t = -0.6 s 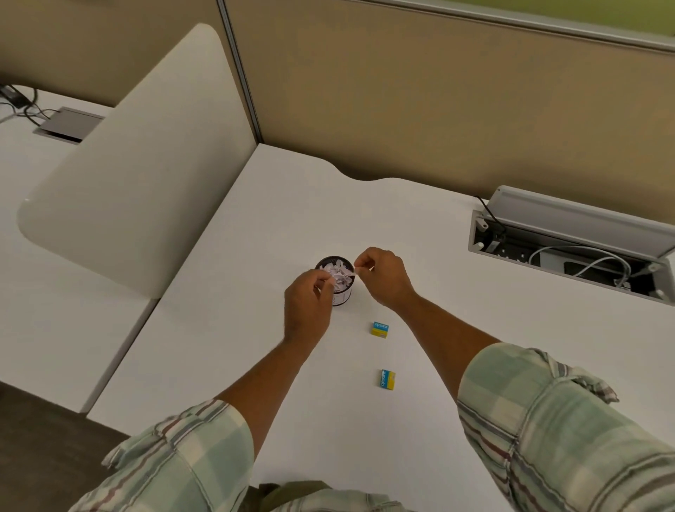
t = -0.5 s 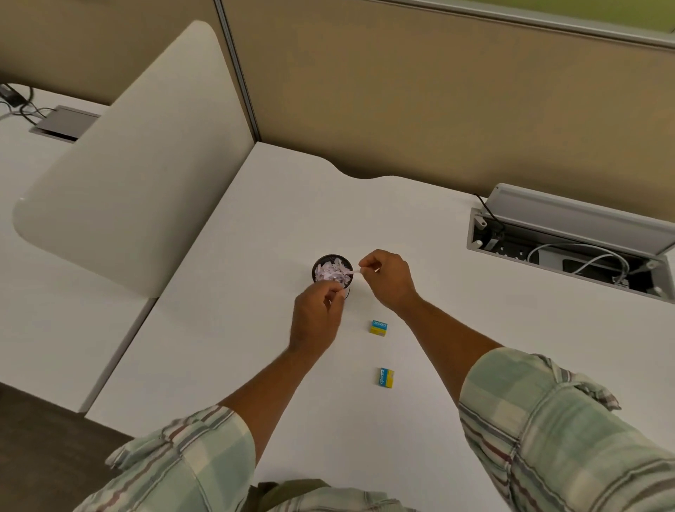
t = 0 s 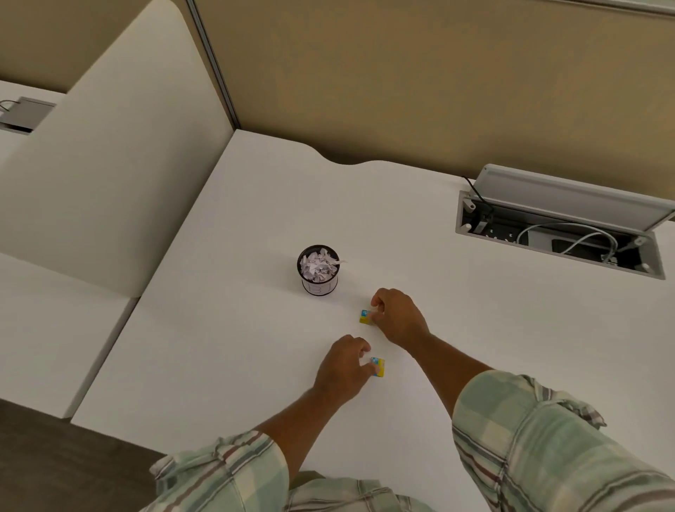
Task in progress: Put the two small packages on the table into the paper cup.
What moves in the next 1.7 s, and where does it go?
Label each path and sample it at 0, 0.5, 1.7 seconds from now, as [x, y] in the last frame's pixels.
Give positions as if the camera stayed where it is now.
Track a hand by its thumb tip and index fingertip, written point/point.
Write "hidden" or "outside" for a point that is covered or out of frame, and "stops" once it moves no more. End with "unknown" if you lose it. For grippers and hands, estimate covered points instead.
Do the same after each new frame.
small blue and yellow package: [378, 366] [373, 364] [315, 266]
small blue and yellow package: [366, 317] [371, 320] [325, 261]
left hand: [379, 364]/[369, 350] [368, 362]/[369, 359] [311, 261]/[308, 259]
right hand: [373, 314]/[375, 308] [382, 322]/[381, 321] [338, 260]/[338, 260]

